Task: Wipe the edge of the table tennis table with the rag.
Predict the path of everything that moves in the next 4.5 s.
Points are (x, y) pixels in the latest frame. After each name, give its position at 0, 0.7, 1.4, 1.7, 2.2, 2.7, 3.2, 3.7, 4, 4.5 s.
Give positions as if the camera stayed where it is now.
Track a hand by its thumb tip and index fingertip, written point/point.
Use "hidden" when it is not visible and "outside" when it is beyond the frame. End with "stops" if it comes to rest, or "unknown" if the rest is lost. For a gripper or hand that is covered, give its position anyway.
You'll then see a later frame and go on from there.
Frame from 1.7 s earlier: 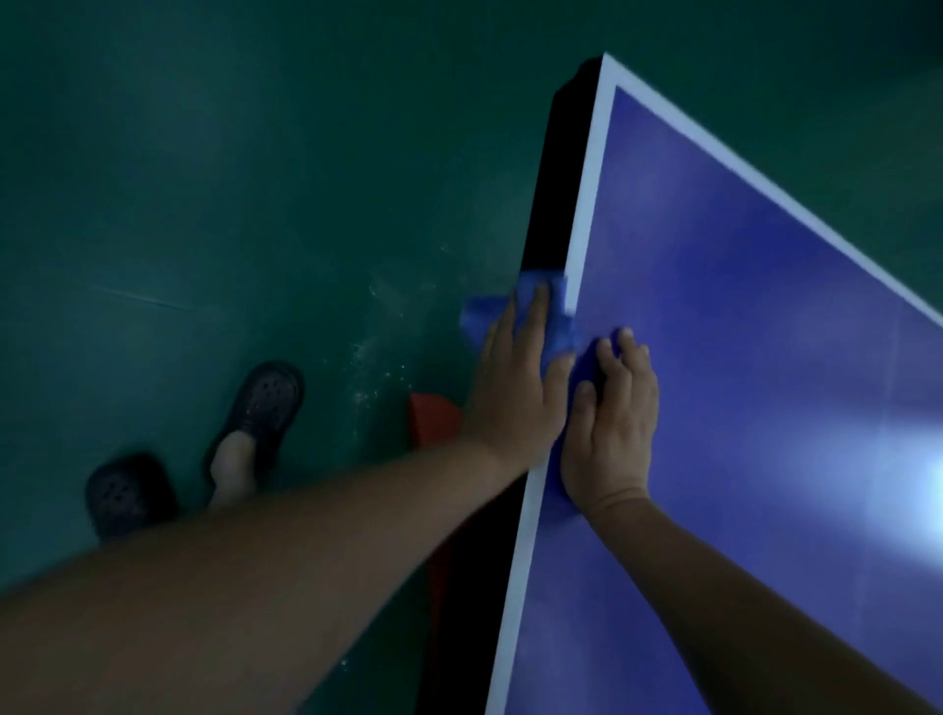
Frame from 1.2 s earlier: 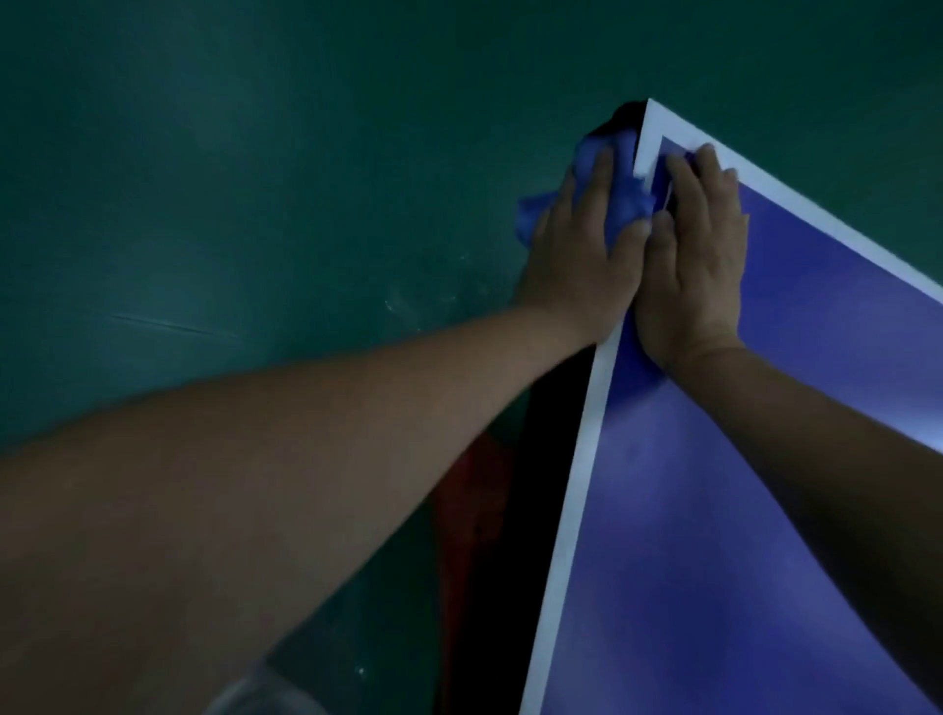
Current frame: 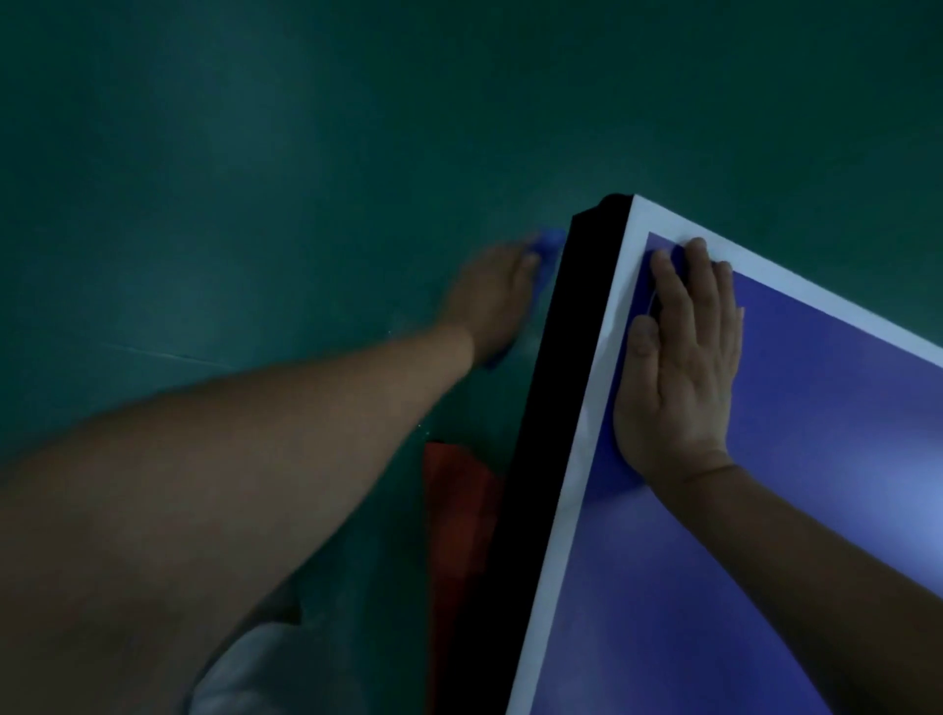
blue rag: (536, 268) (523, 295) (543, 408) (576, 287) (582, 283) (661, 191) (737, 246) (759, 271) (733, 253) (700, 231)
left hand: (529, 242)/(531, 261) (516, 246)/(523, 248) (579, 448)/(563, 369) (619, 300)/(580, 245) (615, 299)/(588, 244) (668, 184)/(685, 205) (722, 245)/(729, 237) (768, 283)/(762, 272) (736, 265)/(747, 260) (693, 248)/(726, 243)
right hand: (654, 317)/(668, 252) (651, 319)/(668, 253) (650, 316)/(669, 249) (645, 318)/(667, 254) (772, 303)/(793, 309) (766, 295)/(787, 328) (755, 323)/(779, 341) (758, 318)/(782, 337) (753, 319)/(775, 335) (756, 313)/(777, 330)

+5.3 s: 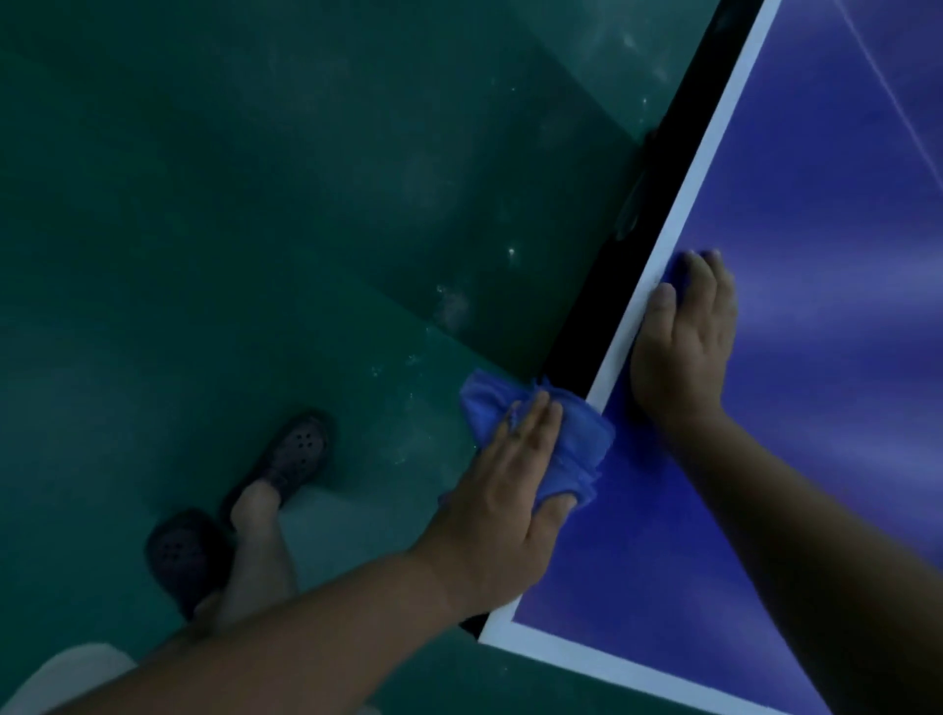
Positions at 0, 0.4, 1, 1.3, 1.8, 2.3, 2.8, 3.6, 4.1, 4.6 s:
blue rag: (536, 442) (614, 276) (619, 264) (570, 361) (617, 272) (621, 245) (638, 220) (630, 243) (684, 133) (680, 126)
left hand: (580, 489)/(558, 397) (643, 297)/(613, 245) (642, 286)/(621, 233) (606, 398)/(582, 324) (650, 309)/(647, 235) (671, 278)/(634, 227) (682, 238)/(639, 196) (656, 284)/(641, 212) (721, 135)/(677, 121) (722, 146)/(689, 93)
right hand: (670, 287)/(687, 258) (673, 299)/(690, 261) (672, 299)/(686, 261) (673, 275)/(684, 266) (738, 144)/(757, 134) (738, 149)/(758, 139) (740, 150)/(759, 139) (733, 151)/(758, 136) (739, 149)/(758, 135) (779, 64)/(777, 74)

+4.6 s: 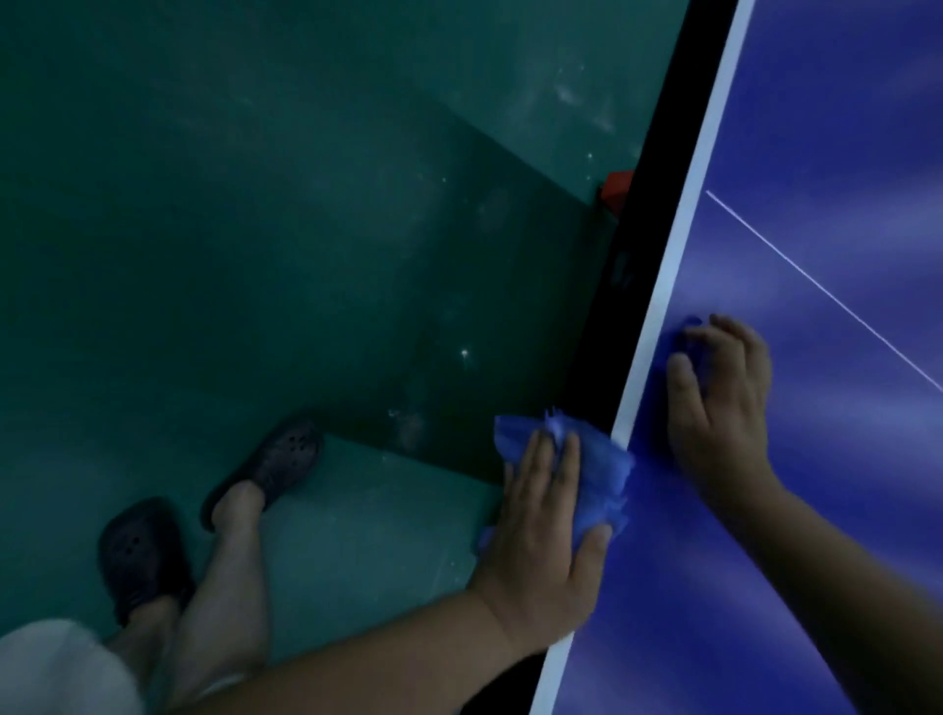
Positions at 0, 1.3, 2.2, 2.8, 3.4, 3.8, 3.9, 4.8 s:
blue rag: (564, 479) (589, 390) (618, 315) (687, 81) (704, 20) (656, 172) (672, 134) (685, 76)
left hand: (612, 519)/(573, 426) (626, 423)/(594, 351) (647, 346)/(614, 280) (725, 78)/(678, 66) (738, 16)/(694, 4) (690, 189)/(657, 148) (703, 153)/(675, 109) (729, 75)/(674, 62)
right hand: (679, 357)/(684, 337) (677, 316)/(701, 274) (711, 238)/(698, 235) (738, 106)/(748, 80) (739, 108)/(750, 81) (737, 110)/(748, 81) (740, 107)/(748, 83) (756, 136)/(758, 100)

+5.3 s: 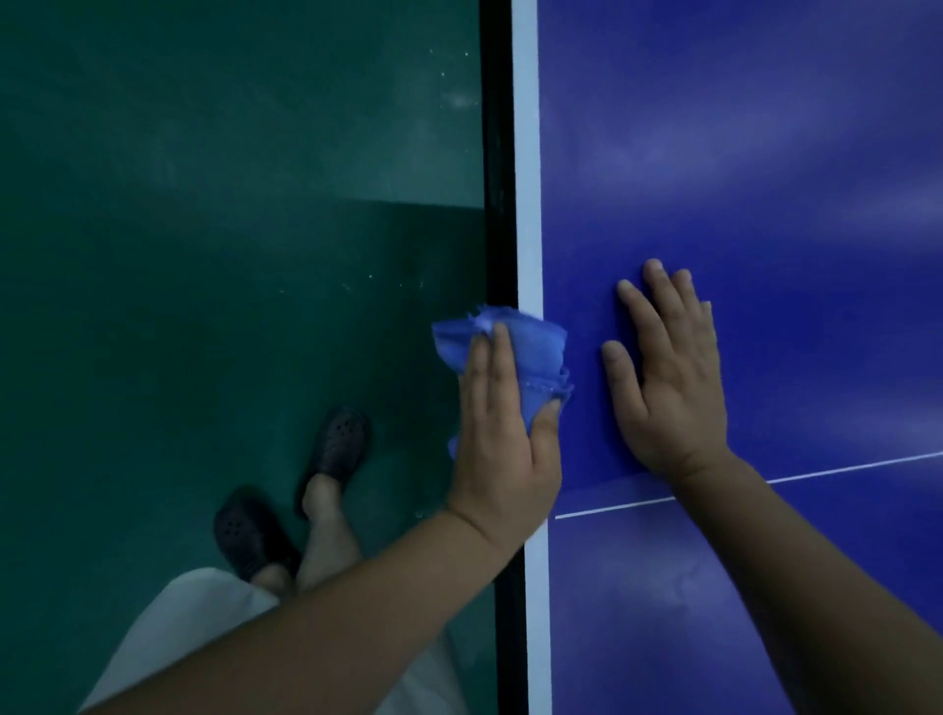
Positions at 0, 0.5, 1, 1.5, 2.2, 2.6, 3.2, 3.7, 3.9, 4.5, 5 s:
blue rag: (505, 372) (621, 237) (679, 331) (640, 321) (552, 292) (717, 388) (527, 303) (646, 262) (515, 295) (489, 282) (500, 180)
left hand: (554, 390)/(493, 325) (663, 306)/(688, 248) (681, 424)/(700, 389) (662, 417)/(685, 359) (411, 395)/(426, 332) (376, 376)/(392, 333) (515, 416)/(518, 362) (459, 353)/(445, 296) (497, 373)/(480, 298) (522, 270)/(485, 222) (544, 164)/(485, 124)
right hand: (615, 339)/(630, 279) (779, 409)/(789, 379) (774, 419)/(776, 393) (730, 509)/(737, 463) (527, 279)/(566, 236) (735, 380)/(743, 350) (534, 305)/(541, 269) (653, 257)/(658, 232) (519, 326)/(524, 276) (607, 31)/(600, 13) (611, 33)/(603, 6)

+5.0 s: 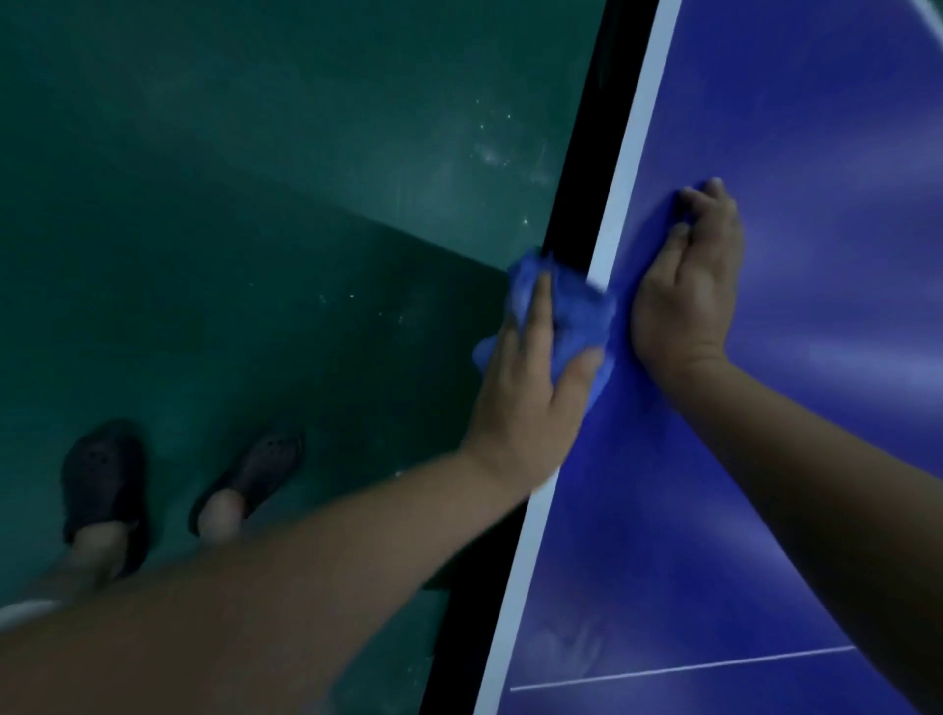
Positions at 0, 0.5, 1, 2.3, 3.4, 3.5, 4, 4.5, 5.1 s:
blue rag: (551, 332) (583, 239) (610, 156) (629, 81) (628, 70) (611, 117) outside outside outside
left hand: (603, 343)/(550, 268) (628, 257)/(552, 191) (646, 168)/(590, 113) (680, 86)/(627, 24) (684, 66)/(621, 31) (667, 132)/(610, 89) outside outside outside
right hand: (687, 229)/(682, 197) (682, 230)/(680, 200) (712, 57)/(722, 34) (712, 63)/(721, 37) (711, 63)/(719, 40) (710, 66)/(722, 39) (724, 32)/(719, 50) outside outside

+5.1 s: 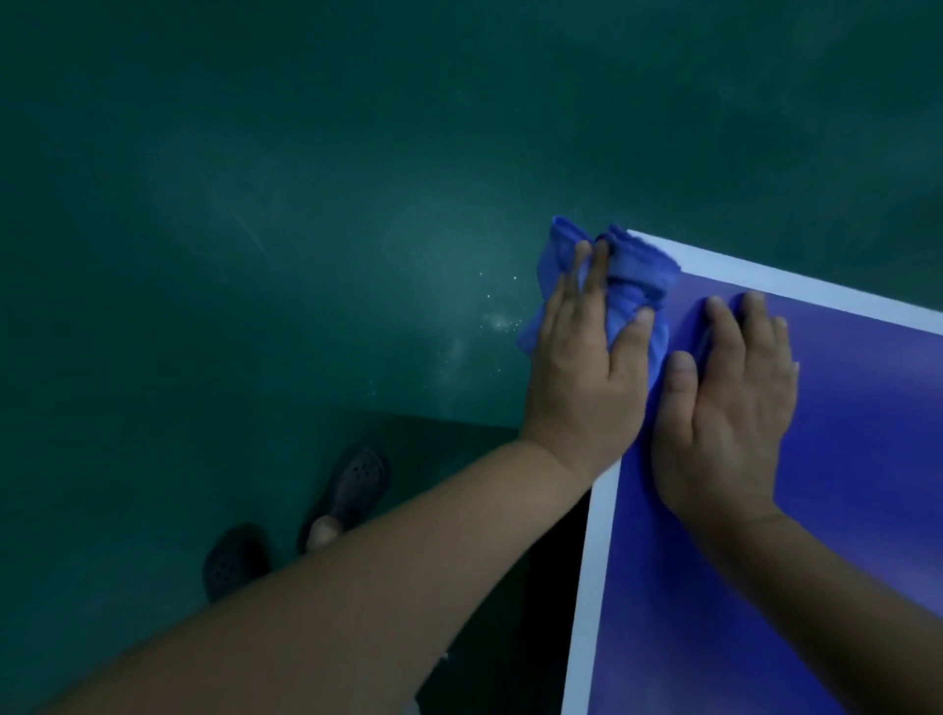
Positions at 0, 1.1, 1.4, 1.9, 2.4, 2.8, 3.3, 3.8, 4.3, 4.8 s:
blue rag: (601, 295) (555, 324) (551, 291) (684, 120) (795, 323) (721, 278) (687, 263) (731, 281) (769, 310) (859, 330)
left hand: (639, 309)/(598, 243) (565, 266)/(565, 293) (548, 244)/(565, 262) (741, 74)/(727, 127) (862, 290)/(806, 309) (759, 271)/(743, 273) (709, 282)/(712, 261) (771, 298)/(758, 276) (811, 331)/(801, 292) (890, 347)/(875, 309)
right hand: (687, 359)/(721, 301) (684, 353)/(721, 302) (684, 354)/(713, 307) (800, 322)/(842, 367) (795, 336)/(834, 380) (792, 342)/(831, 379) (793, 336)/(830, 377) (798, 333)/(835, 375) (895, 367)/(874, 397) outside

